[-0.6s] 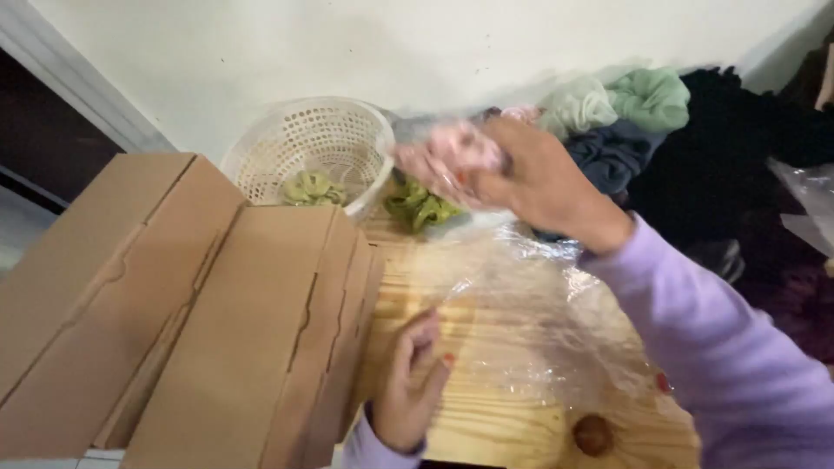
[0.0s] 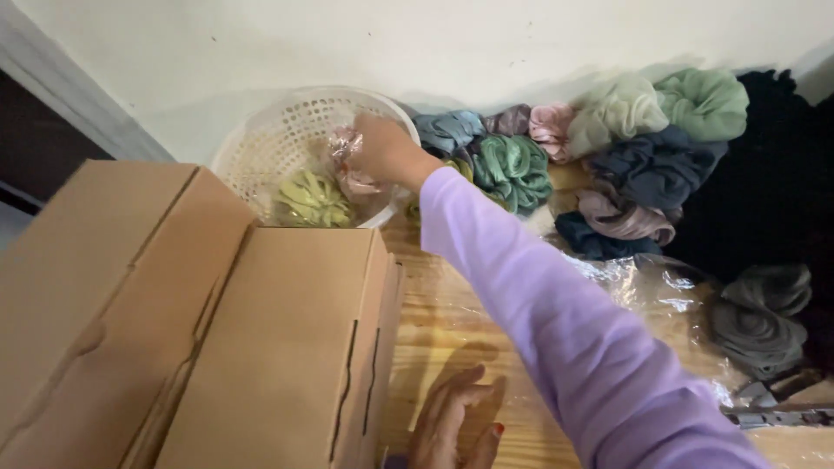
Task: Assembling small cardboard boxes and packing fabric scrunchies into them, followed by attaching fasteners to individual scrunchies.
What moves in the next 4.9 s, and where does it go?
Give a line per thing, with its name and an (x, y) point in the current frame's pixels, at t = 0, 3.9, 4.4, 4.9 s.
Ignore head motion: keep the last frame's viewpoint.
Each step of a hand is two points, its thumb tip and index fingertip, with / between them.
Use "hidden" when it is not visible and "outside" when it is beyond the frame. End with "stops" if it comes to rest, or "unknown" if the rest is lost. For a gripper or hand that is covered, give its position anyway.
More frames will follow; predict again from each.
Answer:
pink scrunchie in clear bag: (354, 162) (385, 156) stops
folding brown cardboard box: hidden (630, 307) (583, 347) (616, 346)
left hand: (495, 419)/(494, 387) (481, 398)/(457, 343) (455, 404)/(441, 350) outside/(474, 372)
right hand: (350, 158)/(356, 127) outside/(830, 239) outside/(611, 454) (727, 391)/(710, 398)

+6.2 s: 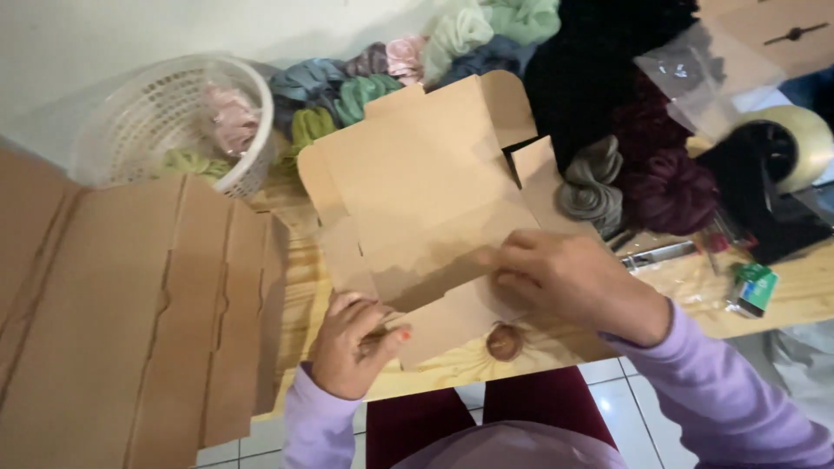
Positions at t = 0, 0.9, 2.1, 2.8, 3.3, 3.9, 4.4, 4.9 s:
pink scrunchie in clear bag: (231, 120) (231, 120) (231, 120) (231, 120) (231, 120) (231, 120) (207, 127) (203, 126)
folding brown cardboard box: (443, 248) (458, 260) (444, 248) (442, 237) (443, 240) (432, 238) (443, 197) (439, 190)
left hand: (410, 336)/(398, 320) (396, 321)/(407, 319) (410, 352)/(392, 337) (419, 319)/(394, 280) (407, 324)/(397, 317) (399, 324)/(381, 302) (401, 322)/(372, 262) (396, 319)/(367, 261)
right hand: (503, 279)/(492, 262) (598, 264)/(587, 250) (564, 292)/(552, 276) (504, 315)/(492, 278) (506, 310)/(498, 302) (228, 99)/(237, 79) (196, 133)/(227, 114) (212, 130)/(219, 118)

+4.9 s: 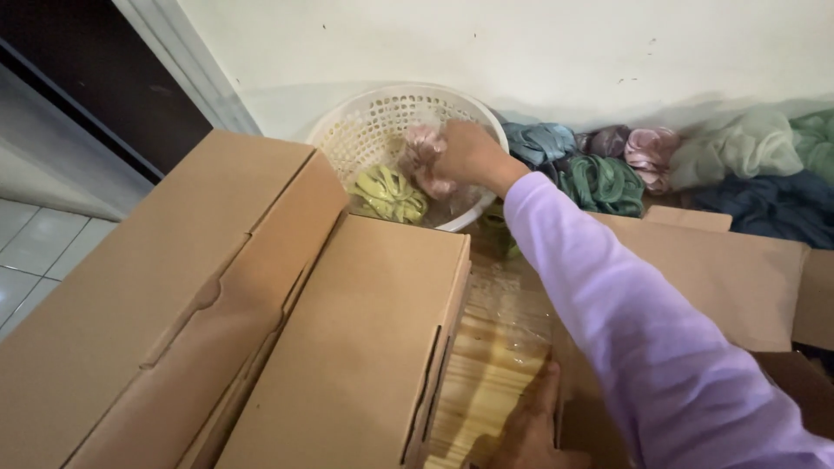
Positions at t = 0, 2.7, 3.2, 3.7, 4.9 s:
pink scrunchie in clear bag: (430, 159) hidden hidden (575, 394) outside
lime green scrunchie in clear bag: (388, 193) (379, 196) (384, 199) (404, 161) (717, 441)
folding brown cardboard box: (691, 332) hidden (707, 353) (721, 365) (704, 409)
right hand: (439, 166)/(446, 156) (370, 215)/(399, 186) (391, 217)/(409, 201) (417, 194)/(423, 166) outside/(755, 445)

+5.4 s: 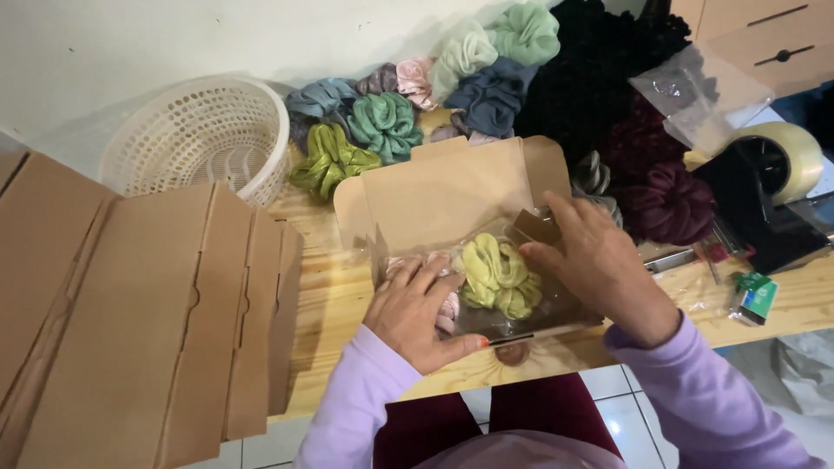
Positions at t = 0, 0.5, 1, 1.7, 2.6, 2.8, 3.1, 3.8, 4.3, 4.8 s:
pink scrunchie in clear bag: (435, 292) (405, 287) (405, 287) (405, 287) (405, 287) (405, 287) (405, 287) (410, 272) (423, 279) (424, 278)
lime green scrunchie in clear bag: (499, 275) (490, 283) (486, 286) (484, 286) (482, 287) (500, 291) (484, 272) (483, 260) (487, 282) (491, 274)
folding brown cardboard box: (476, 254) (465, 252) (465, 255) (459, 263) (459, 266) (457, 265) (458, 242) stops
left hand: (485, 350)/(460, 277) (424, 287)/(376, 233) (386, 286)/(358, 232) (359, 288)/(348, 246) (365, 277)/(366, 241) (387, 274)/(405, 262) (382, 247)/(397, 234) (430, 276)/(414, 233) (433, 280)/(420, 242) (432, 282)/(421, 244)
right hand: (519, 258)/(534, 212) (503, 305)/(500, 260) (498, 307)/(496, 266) (499, 306)/(495, 266) (496, 303)/(493, 268) (493, 296)/(493, 256) (484, 266)/(470, 213) (485, 248)/(469, 202) (484, 252)/(487, 248) (538, 167)/(557, 155)

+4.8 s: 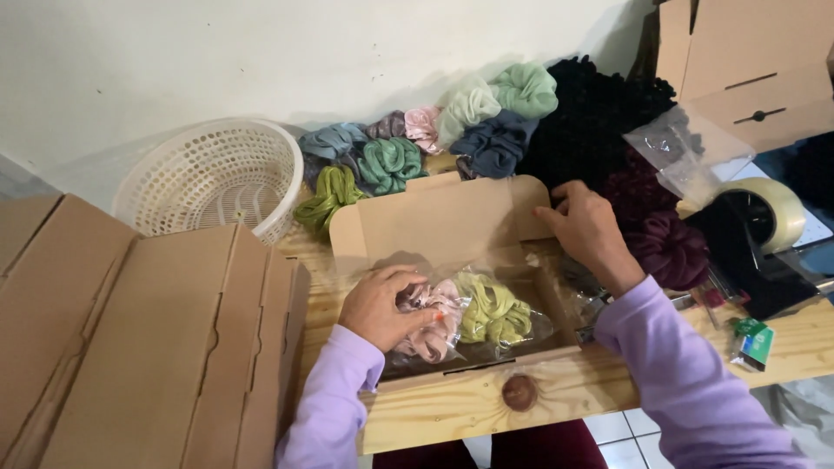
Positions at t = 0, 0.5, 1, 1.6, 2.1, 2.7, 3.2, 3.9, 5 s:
pink scrunchie in clear bag: (431, 318) (426, 315) (439, 335) (424, 350) (408, 366) stops
lime green scrunchie in clear bag: (493, 310) (493, 310) (493, 310) (499, 326) (490, 335) (472, 369) stops
folding brown cardboard box: (459, 284) (451, 283) (456, 295) (452, 293) (449, 290) (456, 293) (454, 285) (474, 304) (493, 328)
left hand: (436, 320)/(425, 282) (431, 313)/(418, 282) (450, 326)/(438, 270) (517, 337)/(503, 267) (499, 293)/(494, 286) (502, 298)/(494, 293) (504, 287)/(496, 281) (500, 327)/(504, 301) (392, 343)/(382, 319)
right hand: (537, 210)/(555, 199) (530, 236)/(542, 224) (523, 253)/(528, 184) (517, 256)/(521, 189) (509, 249)/(521, 192) (535, 255)/(526, 185) (542, 249)/(521, 181) (561, 256)/(559, 229) (378, 293)/(364, 288)

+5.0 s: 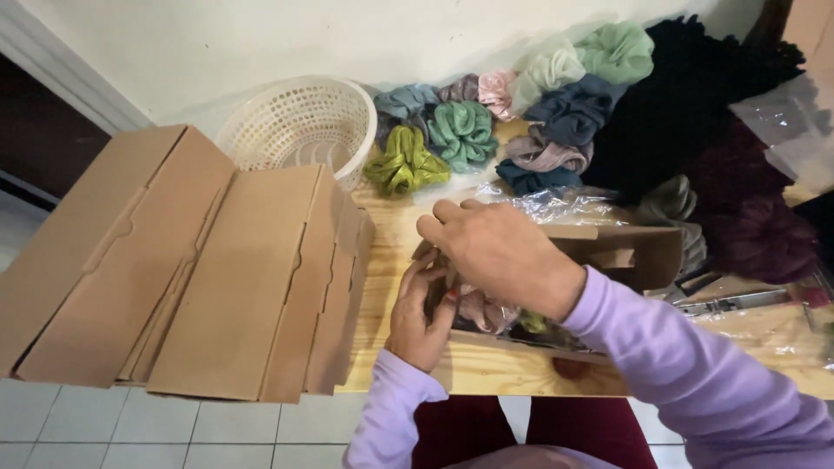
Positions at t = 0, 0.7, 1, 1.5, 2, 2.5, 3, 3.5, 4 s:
folding brown cardboard box: (560, 289) (560, 279) (557, 280) (559, 283) (542, 287) (518, 249) (516, 236) stops
left hand: (454, 294)/(447, 270) (447, 295)/(441, 274) (447, 291)/(434, 268) (456, 298)/(437, 260) (475, 309)/(462, 271) (471, 287)/(439, 245) (481, 275)/(436, 235) (471, 269)/(436, 229) (473, 274)/(440, 230)
right hand: (449, 242)/(436, 235) (470, 202)/(452, 216) (453, 224)/(458, 232) (438, 265)/(447, 261) (513, 325)/(491, 268) (583, 260)/(579, 223) (553, 297)/(550, 270) (529, 318)/(531, 276) (481, 318)/(477, 281)

